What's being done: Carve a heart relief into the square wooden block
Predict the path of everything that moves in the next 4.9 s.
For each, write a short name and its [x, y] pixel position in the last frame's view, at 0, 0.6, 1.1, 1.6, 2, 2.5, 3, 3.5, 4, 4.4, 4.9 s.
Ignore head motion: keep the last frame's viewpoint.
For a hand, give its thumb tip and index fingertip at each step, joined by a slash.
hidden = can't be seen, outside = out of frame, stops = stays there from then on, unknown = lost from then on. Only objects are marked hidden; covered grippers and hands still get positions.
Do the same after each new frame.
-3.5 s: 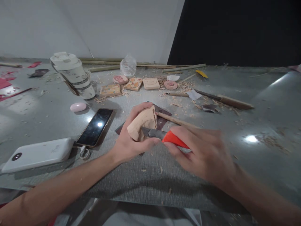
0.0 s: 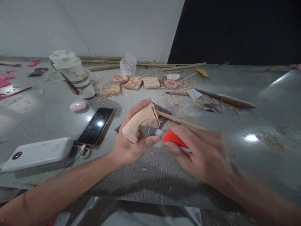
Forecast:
square wooden block with heart relief: [140, 122] [138, 123] [137, 124] [138, 124] [138, 124] [136, 127] [136, 125] [137, 129] stops
red-handled utility knife: [169, 137] [172, 132] [169, 137] [169, 139] [168, 139] [171, 135] [170, 139] [171, 141] [171, 140] [170, 142] [171, 138]
left hand: [164, 143]/[152, 101] [160, 137]/[149, 101] [162, 148]/[147, 99] [165, 153]/[148, 100] [164, 155]/[147, 102] [161, 144]/[148, 103] [163, 152]/[145, 101] [168, 159]/[150, 105] [165, 157]/[146, 103] [165, 156]/[149, 104] [163, 156]/[149, 106]
right hand: [166, 141]/[171, 140] [170, 136]/[174, 135] [166, 141]/[170, 138] [166, 144]/[170, 141] [166, 143]/[170, 142] [168, 139]/[171, 135] [167, 144]/[170, 141] [168, 145]/[171, 145] [168, 145]/[170, 145] [168, 146]/[171, 147] [168, 143]/[169, 138]

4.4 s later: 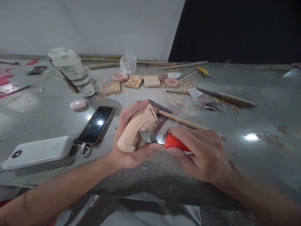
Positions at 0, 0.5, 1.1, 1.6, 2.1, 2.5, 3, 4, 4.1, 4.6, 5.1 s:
square wooden block with heart relief: [137, 127] [137, 128] [149, 121] [143, 118] [143, 118] [141, 118] [142, 121] [142, 121] [142, 121] [141, 121] [145, 121]
red-handled utility knife: [170, 141] [171, 137] [170, 129] [169, 133] [169, 135] [169, 134] [170, 135] [170, 134] [171, 134] [171, 133] [172, 127]
left hand: [165, 155]/[150, 102] [163, 155]/[150, 104] [146, 142]/[161, 104] [165, 141]/[147, 104] [165, 138]/[151, 102] [166, 135]/[150, 102] [168, 141]/[153, 101] [164, 137]/[151, 105] [164, 137]/[150, 105] [169, 137]/[152, 104] [139, 120]/[146, 101]
right hand: [168, 145]/[172, 145] [169, 141]/[169, 137] [168, 131]/[170, 134] [165, 137]/[170, 137] [164, 138]/[169, 136] [164, 138]/[168, 132] [166, 139]/[170, 136] [168, 138]/[172, 134] [168, 138]/[172, 133] [169, 136]/[175, 131] [169, 130]/[172, 129]

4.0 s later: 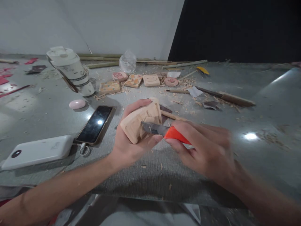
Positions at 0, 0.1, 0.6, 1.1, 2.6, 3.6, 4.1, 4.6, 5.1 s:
red-handled utility knife: [170, 133] [171, 133] [171, 132] [172, 126] [172, 135] [173, 133] [174, 130] [173, 131] [172, 134]
left hand: [164, 136]/[151, 104] [164, 136]/[150, 104] [169, 136]/[152, 103] [138, 119]/[146, 100] [169, 141]/[154, 101] [166, 145]/[151, 101] [138, 119]/[152, 96] [158, 140]/[148, 99] [169, 148]/[152, 101]
right hand: [168, 137]/[172, 133] [168, 137]/[171, 133] [169, 135]/[174, 130] [169, 129]/[172, 128] [170, 137]/[170, 132] [171, 135]/[173, 128] [170, 132]/[173, 127] [171, 134]/[172, 127] [170, 137]/[171, 131]

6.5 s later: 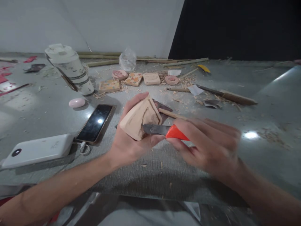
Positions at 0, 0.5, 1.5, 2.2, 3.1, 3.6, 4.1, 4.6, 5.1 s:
square wooden block with heart relief: [141, 119] [140, 119] [142, 122] [140, 121] [136, 119] [137, 118] [142, 123] [153, 132] [150, 125]
red-handled utility knife: [172, 132] [172, 132] [175, 129] [172, 134] [169, 135] [169, 132] [178, 122] [174, 125] [175, 125]
left hand: [173, 142]/[151, 96] [174, 146]/[148, 96] [170, 140]/[155, 100] [169, 144]/[150, 94] [173, 136]/[146, 91] [169, 131]/[145, 93] [167, 145]/[152, 99] [151, 137]/[169, 106] [157, 141]/[158, 102]
right hand: [168, 135]/[174, 129] [169, 136]/[170, 131] [171, 129]/[176, 126] [170, 137]/[171, 129] [165, 138]/[171, 130] [166, 136]/[174, 134] [174, 126]/[178, 121] [172, 126]/[176, 124] [173, 126]/[177, 125]

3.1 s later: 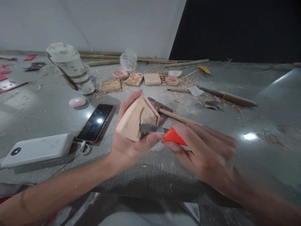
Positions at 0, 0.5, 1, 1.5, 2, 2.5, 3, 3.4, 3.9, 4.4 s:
square wooden block with heart relief: [138, 119] [138, 118] [143, 124] [154, 133] [152, 126] [151, 127] [150, 119] [148, 118] [154, 128] [151, 127]
red-handled utility knife: [170, 136] [170, 133] [179, 124] [175, 126] [176, 126] [175, 127] [171, 133] [171, 132] [196, 112] [183, 118]
left hand: [175, 137]/[149, 92] [171, 132]/[147, 93] [169, 146]/[154, 100] [153, 138]/[170, 107] [158, 142]/[160, 102] [165, 143]/[159, 111] [170, 141]/[155, 106] [168, 139]/[154, 103] [168, 145]/[160, 115] [137, 108]/[155, 104]
right hand: [166, 139]/[172, 131] [167, 137]/[175, 135] [175, 127]/[179, 122] [173, 127]/[177, 125] [174, 127]/[178, 126] [173, 128]/[176, 128] [169, 135]/[172, 128] [168, 134]/[176, 127] [188, 115]/[192, 114] [181, 119]/[182, 119]

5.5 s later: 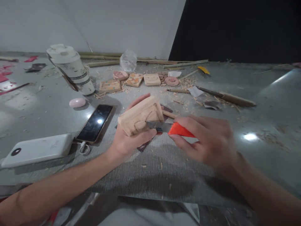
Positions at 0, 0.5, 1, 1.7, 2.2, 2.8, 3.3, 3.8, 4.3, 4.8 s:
square wooden block with heart relief: [141, 117] [140, 116] [140, 117] [139, 117] [140, 117] [139, 116] [140, 118] [139, 119] [148, 120] [149, 126]
red-handled utility knife: [174, 129] [173, 129] [173, 129] [173, 129] [173, 128] [173, 128] [173, 129] [177, 125] [175, 121] [174, 123]
left hand: [161, 130]/[150, 95] [160, 130]/[146, 94] [163, 132]/[150, 93] [162, 131]/[147, 95] [164, 131]/[148, 96] [163, 130]/[147, 94] [164, 133]/[150, 96] [164, 130]/[150, 97] [134, 105]/[159, 112] [154, 140]/[158, 108]
right hand: [172, 130]/[176, 131] [172, 130]/[174, 127] [173, 132]/[176, 127] [171, 130]/[177, 127] [170, 132]/[176, 126] [172, 129]/[175, 125] [171, 131]/[176, 126] [174, 128]/[178, 124] [173, 125]/[176, 120] [173, 126]/[175, 121]

